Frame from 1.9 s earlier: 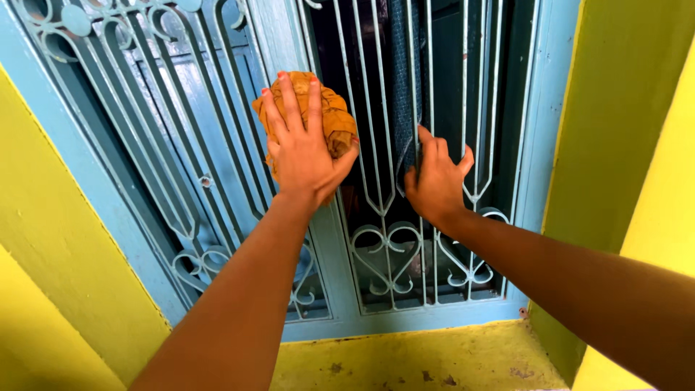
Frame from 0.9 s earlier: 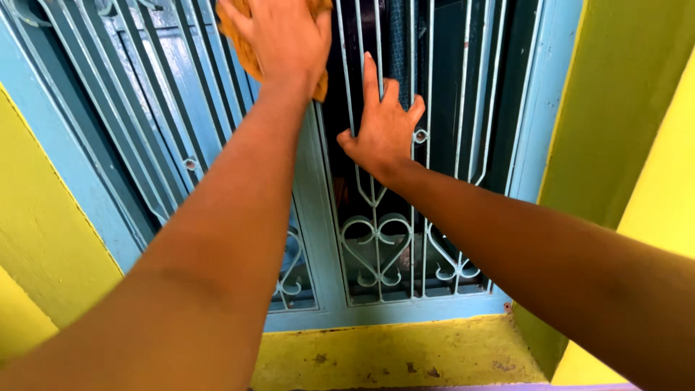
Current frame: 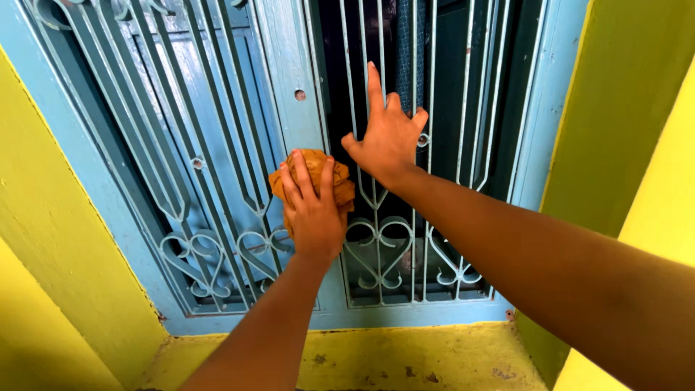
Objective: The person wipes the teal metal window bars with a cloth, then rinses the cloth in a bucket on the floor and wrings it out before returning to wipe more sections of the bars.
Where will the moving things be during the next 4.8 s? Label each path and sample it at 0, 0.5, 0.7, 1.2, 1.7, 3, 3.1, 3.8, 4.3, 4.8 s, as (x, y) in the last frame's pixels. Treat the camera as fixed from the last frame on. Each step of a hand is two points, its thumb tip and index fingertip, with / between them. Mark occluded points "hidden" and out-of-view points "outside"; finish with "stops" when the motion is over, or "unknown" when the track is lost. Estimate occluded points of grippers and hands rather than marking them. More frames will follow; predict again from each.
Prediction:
orange cloth: (313, 187) (299, 122) (299, 126) (311, 213) (315, 356) (300, 134) (286, 79) (274, 5) (276, 53) (247, 59)
left hand: (344, 207)/(330, 153) (339, 139)/(303, 72) (341, 143)/(308, 80) (346, 239)/(327, 185) (343, 351)/(348, 316) (326, 156)/(314, 87) (312, 106)/(296, 20) (319, 34)/outside (299, 75)/outside (305, 51)/outside

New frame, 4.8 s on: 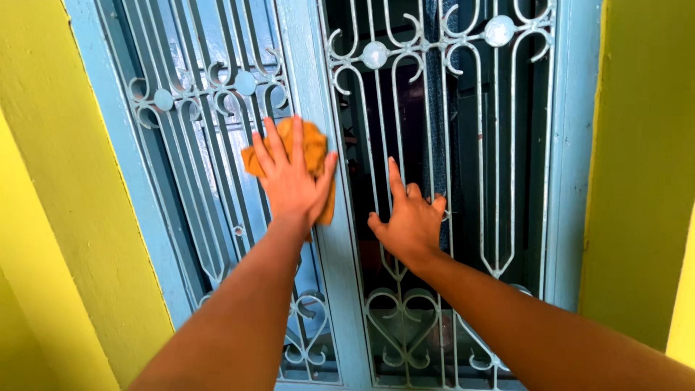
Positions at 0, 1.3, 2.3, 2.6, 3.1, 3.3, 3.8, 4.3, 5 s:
orange cloth: (290, 157) (238, 147) (231, 163) (242, 206) (214, 187) (211, 170) (218, 214) (233, 249) (249, 146)
left hand: (332, 153)/(298, 115) (272, 141)/(241, 96) (260, 136)/(229, 103) (271, 191)/(247, 155) (225, 166)/(191, 120) (221, 123)/(185, 103) (234, 178)/(199, 155) (238, 215)/(213, 188) (288, 145)/(258, 102)

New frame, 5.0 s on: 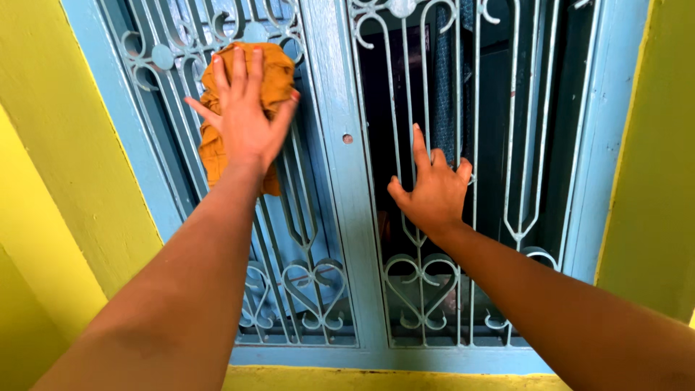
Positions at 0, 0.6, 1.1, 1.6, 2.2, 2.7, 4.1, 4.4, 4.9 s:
orange cloth: (247, 103) (269, 187) (279, 225) (289, 249) (270, 108) (284, 192) (259, 188) (258, 185) (269, 224)
left hand: (290, 101)/(253, 50) (327, 201)/(273, 147) (330, 260)/(285, 203) (319, 247)/(303, 211) (291, 76)/(275, 51) (314, 150)/(312, 128) (247, 165)/(226, 139) (256, 187)/(238, 146) (267, 202)/(244, 174)

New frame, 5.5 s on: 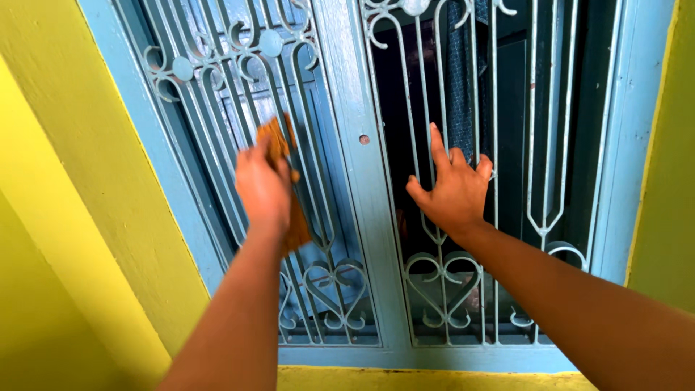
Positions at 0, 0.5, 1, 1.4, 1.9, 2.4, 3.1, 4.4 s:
orange cloth: (285, 179) (311, 287) (272, 250) (230, 134) (246, 184) (257, 270) (235, 157) (236, 148)
left hand: (279, 164)/(268, 136) (309, 275)/(306, 248) (255, 227)/(248, 222) (227, 110)/(207, 92) (236, 151)/(230, 140) (257, 229)/(256, 220) (231, 134)/(209, 128) (211, 98)/(206, 90)

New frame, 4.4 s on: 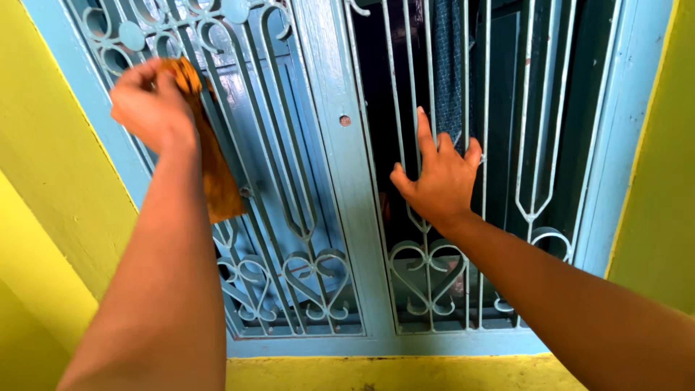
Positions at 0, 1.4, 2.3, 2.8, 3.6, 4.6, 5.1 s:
orange cloth: (203, 136) (254, 244) (248, 248) (228, 75) (299, 262) (291, 134) (280, 115)
left hand: (167, 78)/(161, 69) (249, 251)/(245, 234) (249, 246)/(234, 230) (236, 113)/(222, 70) (299, 258)/(283, 238) (290, 131)/(258, 100) (275, 105)/(245, 90)

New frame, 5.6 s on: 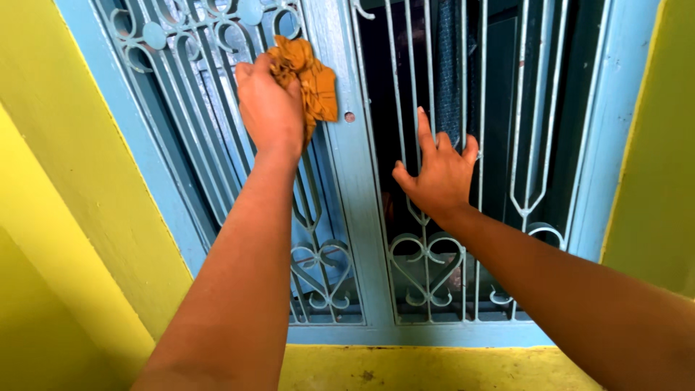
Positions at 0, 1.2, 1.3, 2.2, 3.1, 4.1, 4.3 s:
orange cloth: (304, 85) (302, 111) (317, 103) (324, 162) (302, 61) (335, 233) (338, 246)
left hand: (293, 86)/(271, 61) (290, 131)/(284, 108) (311, 142)/(314, 106) (329, 138)/(306, 141) (295, 56)/(292, 40) (338, 239)/(337, 231) (340, 249)/(328, 225)

